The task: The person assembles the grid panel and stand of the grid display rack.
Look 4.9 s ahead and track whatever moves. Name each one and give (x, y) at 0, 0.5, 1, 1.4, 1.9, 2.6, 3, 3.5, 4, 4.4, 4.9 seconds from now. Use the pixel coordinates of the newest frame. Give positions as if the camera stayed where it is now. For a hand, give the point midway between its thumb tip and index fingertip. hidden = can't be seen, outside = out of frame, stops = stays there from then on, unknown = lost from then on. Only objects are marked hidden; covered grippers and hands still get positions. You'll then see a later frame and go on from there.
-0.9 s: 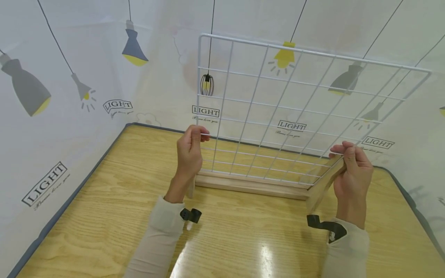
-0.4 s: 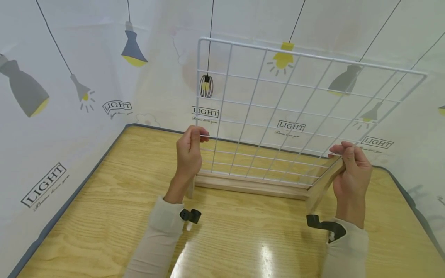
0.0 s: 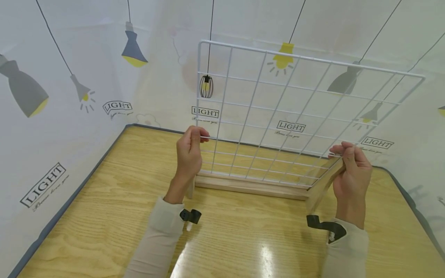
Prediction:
white wire grid panel: (274, 118) (273, 120) (273, 121) (273, 122) (272, 123) (272, 125) stops

